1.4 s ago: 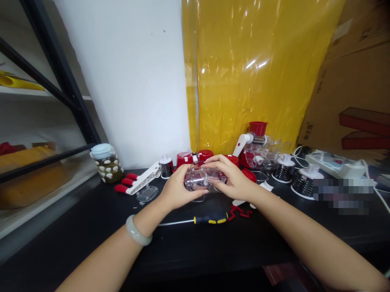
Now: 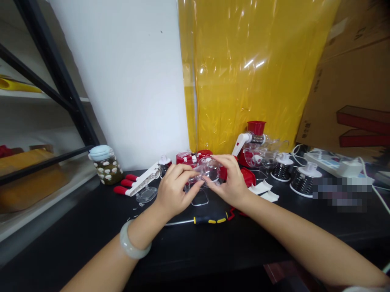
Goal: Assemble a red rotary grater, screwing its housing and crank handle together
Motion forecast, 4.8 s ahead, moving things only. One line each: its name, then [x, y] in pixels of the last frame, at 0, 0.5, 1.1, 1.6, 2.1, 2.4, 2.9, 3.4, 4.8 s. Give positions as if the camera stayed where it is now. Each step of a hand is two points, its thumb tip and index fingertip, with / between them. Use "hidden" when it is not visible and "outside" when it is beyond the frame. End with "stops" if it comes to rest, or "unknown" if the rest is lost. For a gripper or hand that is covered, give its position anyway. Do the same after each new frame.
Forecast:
clear plastic grater housing: [202, 175] [192, 179] [193, 194] [198, 185] [199, 183] [200, 180] [201, 177] [197, 177] [194, 180]
clear plastic mounting ring: [208, 169] [192, 170] [192, 178] [198, 179] [200, 178] [201, 174] [203, 171] [192, 161] [187, 169]
left hand: [200, 183]/[199, 177] [182, 165]/[187, 166] [196, 177]/[190, 163] [191, 171]/[190, 161] [193, 174]/[190, 162] [193, 175]/[189, 162] [198, 185]/[190, 162] [184, 184]/[177, 153] [189, 185]/[183, 157]
right hand: [207, 177]/[213, 157] [202, 195]/[201, 171] [199, 223]/[191, 176] [201, 210]/[200, 166] [201, 204]/[203, 165] [202, 197]/[206, 161] [200, 193]/[207, 158] [199, 169]/[185, 148] [189, 192]/[175, 167]

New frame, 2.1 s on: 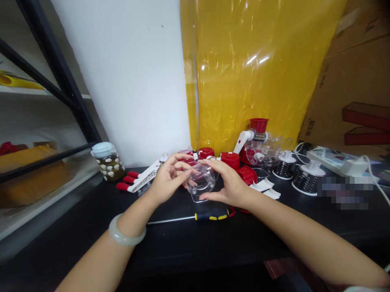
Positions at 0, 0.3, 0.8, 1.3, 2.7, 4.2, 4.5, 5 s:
clear plastic mounting ring: [201, 175] [202, 171] [204, 168] [193, 158] [188, 166] [196, 166] stops
left hand: [193, 171]/[191, 159] [194, 172]/[190, 159] [199, 182]/[191, 159] [185, 181]/[178, 150] [189, 182]/[183, 154] [191, 180]/[193, 162] [191, 180]/[193, 163] [179, 166]/[180, 153]
right hand: [202, 201]/[204, 161] [203, 194]/[207, 157] [200, 190]/[208, 155] [200, 166]/[186, 145] [190, 189]/[176, 164] [230, 190]/[228, 190] [225, 192]/[225, 187] [230, 181]/[229, 181]

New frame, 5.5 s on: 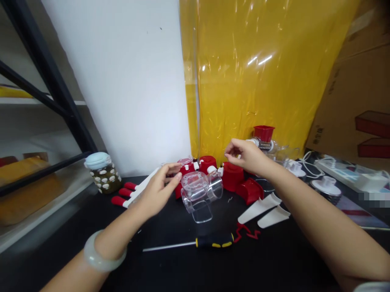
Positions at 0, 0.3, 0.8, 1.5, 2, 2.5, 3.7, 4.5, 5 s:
clear plastic grater housing: [200, 192] [199, 192] [201, 192] [199, 192] [194, 198] [190, 196] [193, 190] [162, 171] [170, 176]
clear plastic mounting ring: [195, 182] [193, 183] [196, 186] [194, 185] [191, 192] [186, 188] [188, 182] [153, 160] [162, 165]
small metal screw: [227, 155] [224, 151] [223, 147] [194, 162] hidden hidden hidden hidden hidden
left hand: [179, 176]/[181, 168] [190, 206]/[180, 173] [191, 204]/[184, 172] [194, 195]/[188, 174] [197, 208]/[185, 178] [193, 200]/[182, 176] [191, 197]/[181, 174] [156, 173]/[147, 155] [165, 179]/[158, 159]
right hand: [227, 157]/[229, 157] [226, 152]/[229, 152] [226, 149]/[226, 149] [197, 161]/[197, 161] [187, 176]/[184, 182] [182, 187]/[179, 189] [219, 171]/[218, 172] [142, 238]/[142, 235] [140, 230]/[137, 228]

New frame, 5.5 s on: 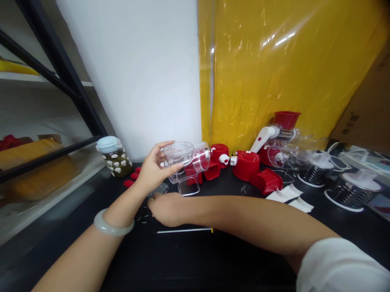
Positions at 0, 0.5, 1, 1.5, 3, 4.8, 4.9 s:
clear plastic grater housing: [185, 163] [212, 177] [217, 182] [215, 183] [212, 177] [210, 181] [210, 180]
clear plastic mounting ring: [179, 152] [206, 165] [213, 172] [211, 175] [208, 168] stops
left hand: [183, 165]/[175, 144] [214, 180]/[204, 155] [219, 185]/[208, 161] [216, 189]/[207, 161] [217, 184]/[204, 159] [216, 189]/[205, 160] [215, 188]/[205, 160]

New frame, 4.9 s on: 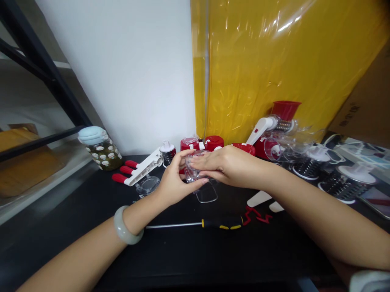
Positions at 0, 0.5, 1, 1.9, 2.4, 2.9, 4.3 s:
clear plastic grater housing: [200, 174] [203, 172] [205, 172] [203, 169] [204, 169] [200, 166] [200, 161]
black and yellow screwdriver: [203, 223] [203, 223] [203, 223] [203, 223] [203, 226] [254, 156] [186, 94]
left hand: [206, 184]/[196, 153] [206, 183]/[195, 151] [205, 184]/[196, 156] [202, 175]/[194, 151] [199, 174]/[194, 153] [198, 174]/[194, 153] [196, 176]/[189, 151]
right hand: [202, 177]/[194, 178] [205, 179]/[192, 151] [208, 176]/[196, 149] [206, 168]/[199, 145] [226, 238]/[220, 222] [300, 119]/[279, 127] [168, 43]/[181, 63]

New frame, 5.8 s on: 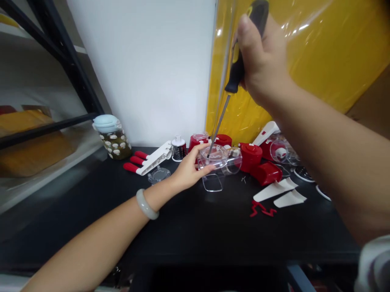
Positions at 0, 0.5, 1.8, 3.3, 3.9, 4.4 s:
black and yellow screwdriver: [230, 92] [229, 88] [220, 94] [224, 93] [222, 95] [220, 97]
right hand: [236, 18]/[244, 40] [232, 21]/[239, 37] [232, 34]/[219, 28] [232, 29]/[216, 29] [235, 10]/[213, 27] [227, 23]/[210, 29]

